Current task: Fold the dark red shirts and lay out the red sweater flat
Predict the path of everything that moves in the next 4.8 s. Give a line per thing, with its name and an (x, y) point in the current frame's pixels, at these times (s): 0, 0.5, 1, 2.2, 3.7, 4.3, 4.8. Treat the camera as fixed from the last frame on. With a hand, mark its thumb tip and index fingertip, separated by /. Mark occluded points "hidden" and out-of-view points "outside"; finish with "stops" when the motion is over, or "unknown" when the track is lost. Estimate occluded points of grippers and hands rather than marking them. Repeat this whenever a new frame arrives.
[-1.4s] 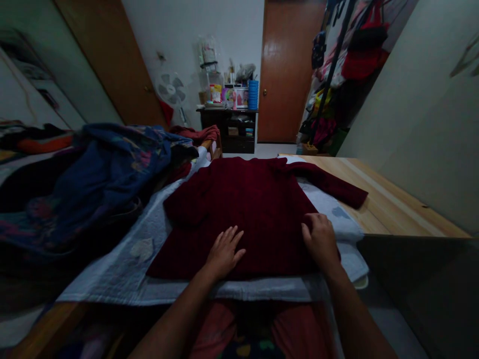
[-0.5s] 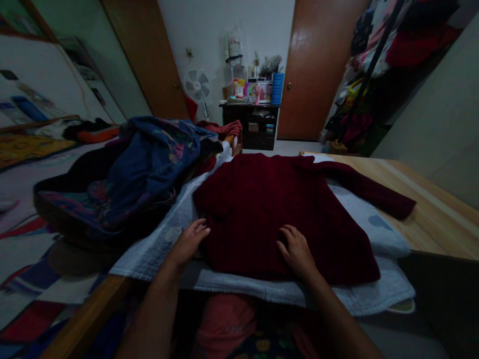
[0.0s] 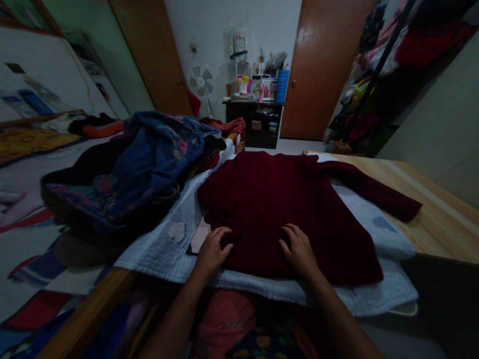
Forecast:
left hand: (230, 244)/(232, 232) (227, 239)/(227, 221) (196, 242)/(205, 224) (201, 231)/(199, 220) (198, 235)/(198, 235) (203, 234)/(198, 236) (198, 231)/(198, 236)
right hand: (281, 239)/(281, 229) (281, 239)/(281, 229) (283, 240)/(281, 230) (356, 241)/(365, 241) (373, 237)/(370, 241) (373, 239)/(370, 248) (370, 240)/(371, 247)

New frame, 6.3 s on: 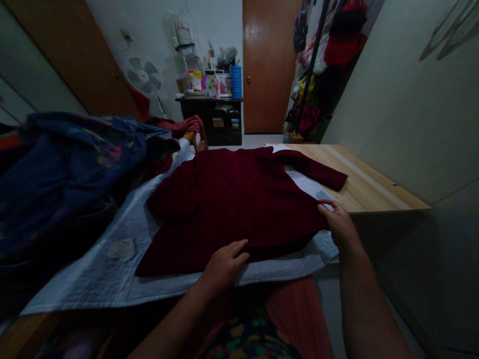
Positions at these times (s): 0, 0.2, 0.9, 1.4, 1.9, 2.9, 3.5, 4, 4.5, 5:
left hand: (241, 264)/(249, 256) (243, 265)/(246, 256) (236, 251)/(245, 249) (230, 244)/(243, 240) (239, 256)/(241, 257) (245, 255)/(247, 256) (239, 263)/(249, 257) (219, 264)/(234, 255) (242, 245)/(247, 244) (283, 238)/(287, 223)
right hand: (316, 205)/(318, 202) (317, 205)/(317, 200) (317, 205)/(317, 203) (316, 206)/(317, 204) (315, 206)/(316, 205) (320, 208)/(322, 203) (318, 216)/(318, 212) (312, 211)/(313, 214) unknown

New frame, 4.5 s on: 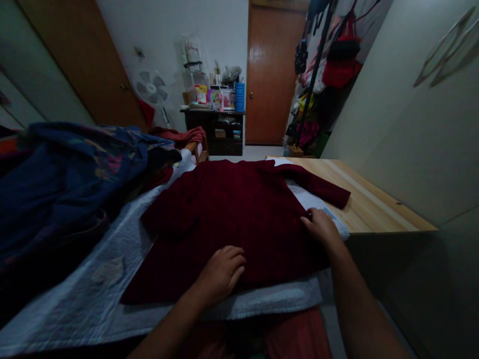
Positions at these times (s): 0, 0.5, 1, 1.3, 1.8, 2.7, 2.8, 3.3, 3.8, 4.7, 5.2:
left hand: (242, 268)/(247, 267) (286, 261)/(290, 242) (290, 271)/(295, 252) (286, 266)/(291, 249) (253, 224)/(251, 212) (248, 221)/(244, 208) (246, 220)/(241, 207) (238, 210)/(237, 203) (236, 191)/(236, 185) (238, 173)/(234, 168) (224, 173)/(221, 171)

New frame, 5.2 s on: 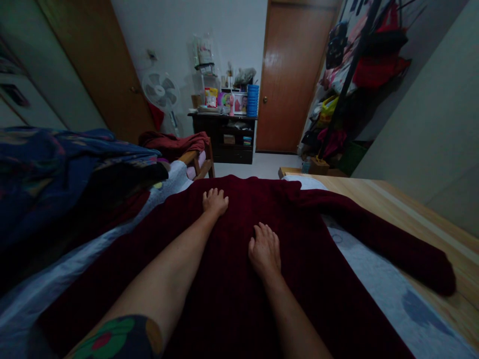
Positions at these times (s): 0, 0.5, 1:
left hand: (228, 197)/(224, 192) (242, 222)/(235, 212) (214, 248)/(209, 233)

